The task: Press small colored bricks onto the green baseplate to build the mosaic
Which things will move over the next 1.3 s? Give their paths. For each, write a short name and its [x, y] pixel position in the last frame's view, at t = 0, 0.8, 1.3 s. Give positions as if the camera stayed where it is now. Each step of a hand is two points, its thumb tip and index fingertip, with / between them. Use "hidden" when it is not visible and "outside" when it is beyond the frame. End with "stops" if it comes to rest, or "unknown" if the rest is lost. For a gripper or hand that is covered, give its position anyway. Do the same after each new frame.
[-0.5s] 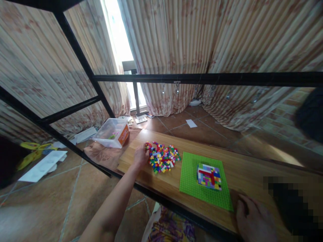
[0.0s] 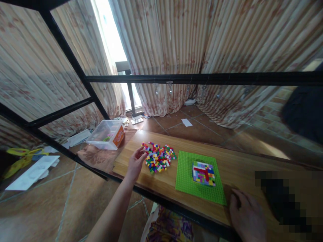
small green, white and red brick cluster: hidden [209, 204] [218, 218]
left hand: [147, 153]/[145, 148] [210, 212]/[212, 201] [227, 226]/[222, 225]
right hand: [233, 198]/[232, 191] [215, 209]/[208, 203] [230, 227]/[224, 222]

